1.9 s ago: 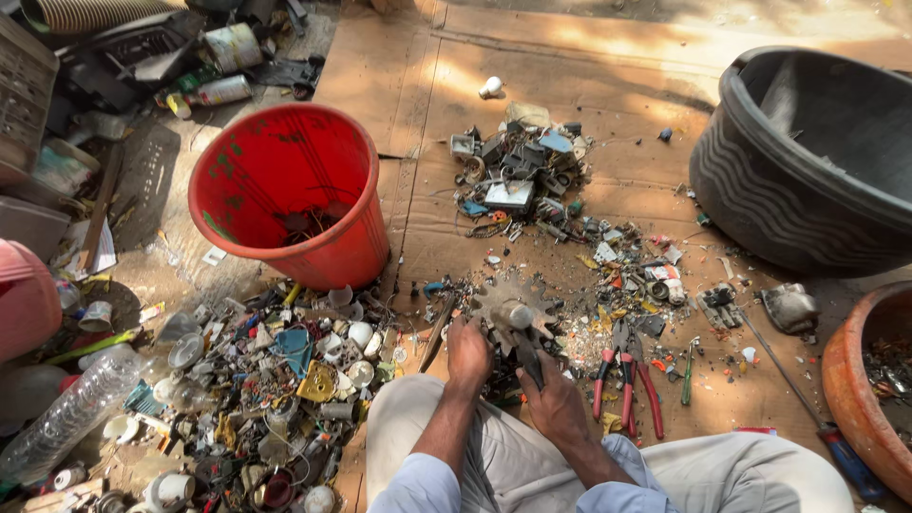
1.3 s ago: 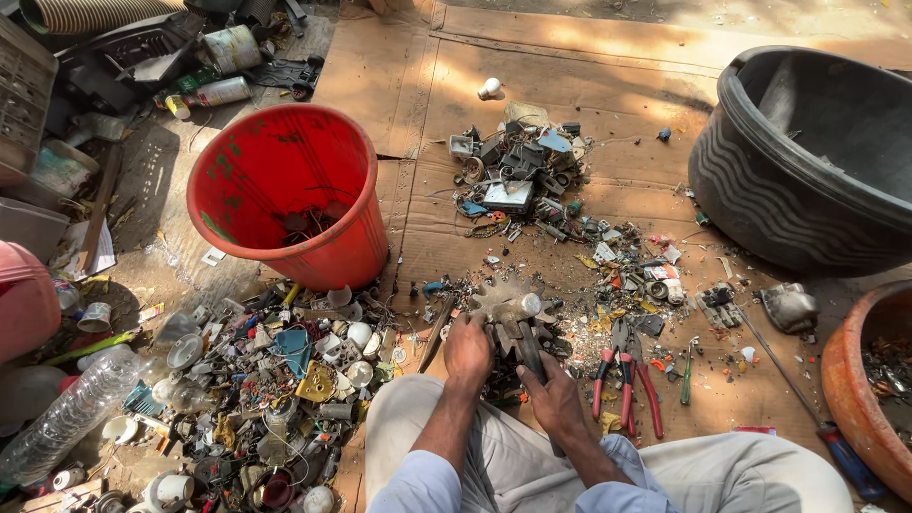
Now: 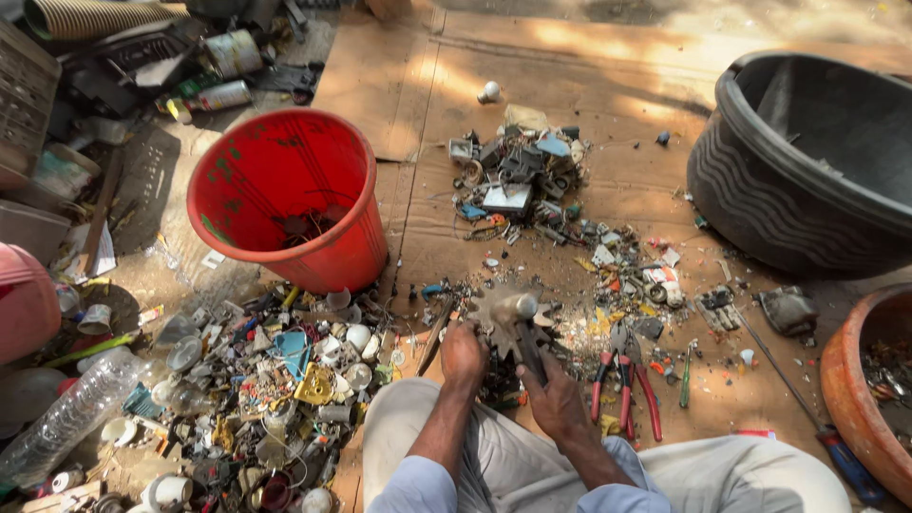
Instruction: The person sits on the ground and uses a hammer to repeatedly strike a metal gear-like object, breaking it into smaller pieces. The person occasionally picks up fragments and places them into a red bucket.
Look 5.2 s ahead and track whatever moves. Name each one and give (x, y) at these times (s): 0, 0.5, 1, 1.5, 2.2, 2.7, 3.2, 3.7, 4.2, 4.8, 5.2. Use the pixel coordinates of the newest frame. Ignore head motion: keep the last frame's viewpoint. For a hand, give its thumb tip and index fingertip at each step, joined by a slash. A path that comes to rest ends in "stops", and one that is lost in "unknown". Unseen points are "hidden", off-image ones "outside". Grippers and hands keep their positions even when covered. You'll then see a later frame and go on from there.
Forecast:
hammer with dark handle: (529, 346) (530, 347) (519, 357) (518, 359) (529, 355) (528, 353) (518, 352) (523, 347) (529, 357) (541, 363) (541, 363)
left hand: (477, 337)/(474, 323) (481, 347)/(475, 333) (479, 337)/(470, 338) (473, 344)/(469, 353) (476, 331)/(466, 324) (484, 334)/(479, 325) (481, 335)/(479, 328) (484, 334)/(477, 331) (478, 332)/(472, 326) (503, 337)/(510, 337) (508, 339)/(509, 331)
right hand: (522, 370)/(534, 357) (522, 368)/(533, 348) (517, 378)/(530, 360) (516, 379)/(531, 359) (521, 372)/(529, 364) (520, 371)/(528, 362) (514, 374)/(526, 354) (519, 370)/(532, 350) (522, 371)/(528, 364) (514, 345)/(510, 331) (522, 342)/(517, 330)

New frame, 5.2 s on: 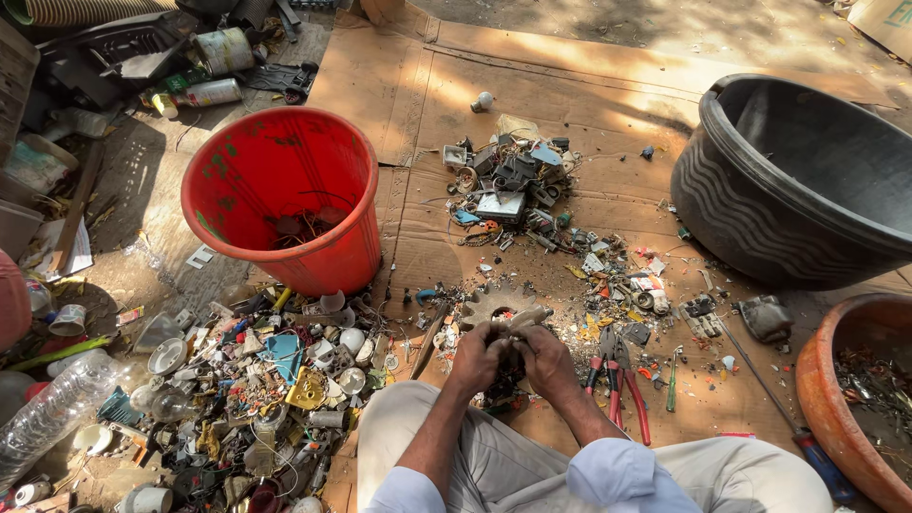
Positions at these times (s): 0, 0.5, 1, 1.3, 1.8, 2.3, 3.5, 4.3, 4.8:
left hand: (504, 339)/(505, 331) (504, 332)/(499, 326) (473, 313)/(468, 312) (463, 325)/(456, 314) (466, 319)/(458, 304) (508, 342)/(516, 332) (462, 341)/(451, 325) (523, 366)/(527, 356) (475, 330)/(470, 317)
right hand: (520, 342)/(515, 329) (524, 336)/(520, 327) (533, 340)/(523, 331) (540, 317)/(535, 306) (551, 323)/(546, 323) (525, 349)/(518, 332) (544, 367)/(538, 356) (538, 375)/(537, 360) (556, 355)/(562, 342)

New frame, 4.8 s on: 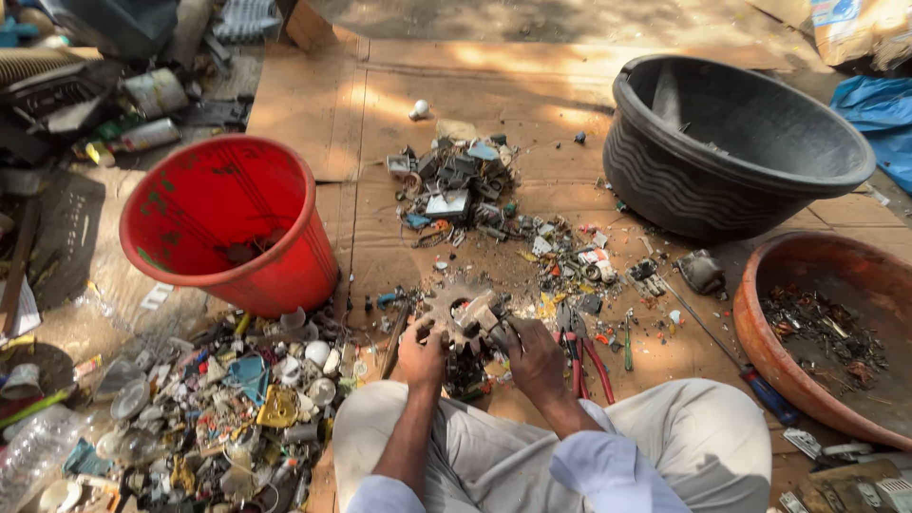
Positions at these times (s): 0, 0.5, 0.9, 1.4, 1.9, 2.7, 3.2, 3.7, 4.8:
right hand: (509, 334)/(513, 321) (706, 271)/(698, 269) (582, 262)/(580, 258) (561, 278)/(562, 274) (571, 264)/(568, 261) (549, 290)/(545, 280) (551, 287)/(541, 287) (556, 289)/(554, 290) (601, 298)/(593, 283)

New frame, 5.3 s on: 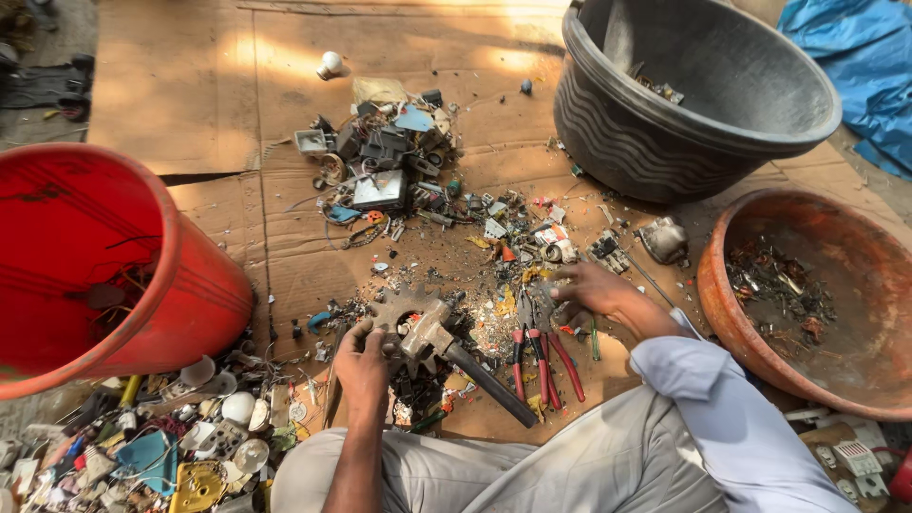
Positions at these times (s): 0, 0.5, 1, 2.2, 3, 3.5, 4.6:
hammer with dark handle: (466, 365) (466, 365) (471, 375) (463, 355) (465, 362) (461, 407) (461, 407)
small dark boxy electrical component: hidden (444, 363) (396, 361) (392, 356) (393, 346) (430, 379) (428, 394)
left hand: (378, 330)/(371, 318) (448, 388)/(428, 342) (407, 375)/(375, 335) (406, 368)/(373, 331) (403, 365)/(367, 332) (432, 403)/(420, 356) (401, 370)/(430, 373)
right hand: (554, 291)/(548, 276) (458, 366)/(453, 341) (462, 362)/(464, 379) (455, 378)/(462, 344) (452, 361)/(458, 368) (435, 382)/(431, 353) (446, 384)/(427, 378)

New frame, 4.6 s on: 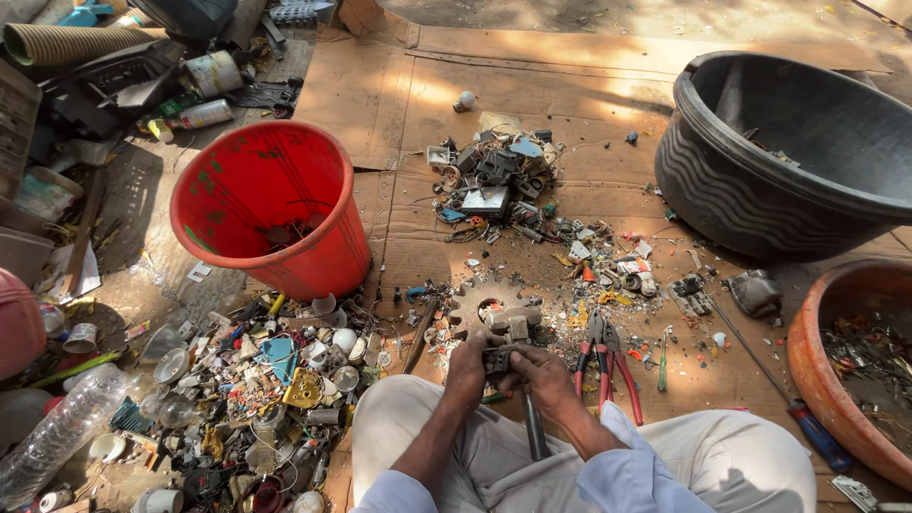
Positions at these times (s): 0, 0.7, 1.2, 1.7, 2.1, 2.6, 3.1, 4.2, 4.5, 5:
small dark boxy electrical component: (497, 359) (474, 348) (470, 342) (479, 337) (488, 349) (463, 342) (467, 340) hidden hidden hidden
left hand: (479, 332)/(502, 344) (457, 321)/(477, 326) (453, 319)/(479, 328) (467, 320)/(482, 336) (480, 327)/(485, 345) (447, 310)/(479, 321) (445, 308)/(477, 320) (493, 310)/(481, 297) (492, 299)/(479, 285) (491, 296)/(478, 284)
right hand: (515, 353)/(499, 348) (526, 340)/(510, 339) (477, 337)/(483, 331) (491, 347)/(491, 337) (496, 367)/(508, 368) (469, 342)/(470, 332) (503, 341)/(501, 331) (644, 305)/(633, 297) (622, 263)/(617, 255) (587, 275)/(592, 272)

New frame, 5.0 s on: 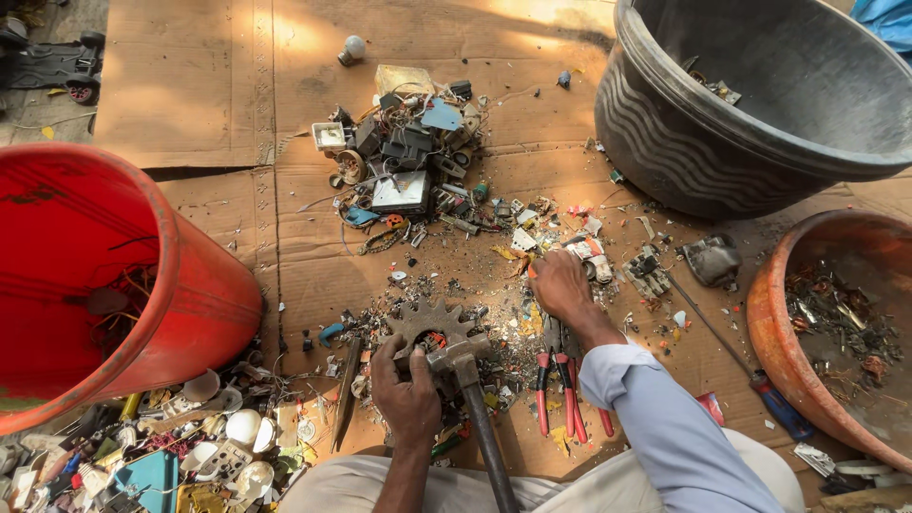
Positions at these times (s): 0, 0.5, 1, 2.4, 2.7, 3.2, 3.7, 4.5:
hammer with dark handle: (477, 410) (477, 410) (477, 410) (457, 401) (459, 386) (456, 379) (477, 401) (477, 428)
small orange plastic part: (533, 271) (528, 269) (440, 359) (412, 359) (411, 363) (412, 360) hidden hidden
left hand: (417, 352)/(398, 336) (407, 348)/(396, 332) (433, 378)/(434, 372) (397, 369)/(395, 365) (392, 369)/(393, 367) (391, 374)/(387, 363) (411, 378)/(407, 371) (460, 442)/(469, 443)
right hand: (532, 280)/(538, 275) (522, 280)/(529, 264) (447, 379)/(440, 363) (449, 431)/(461, 388) (453, 414)/(463, 375) (451, 402)/(463, 364) (468, 394)/(481, 373) (478, 445)/(472, 425)

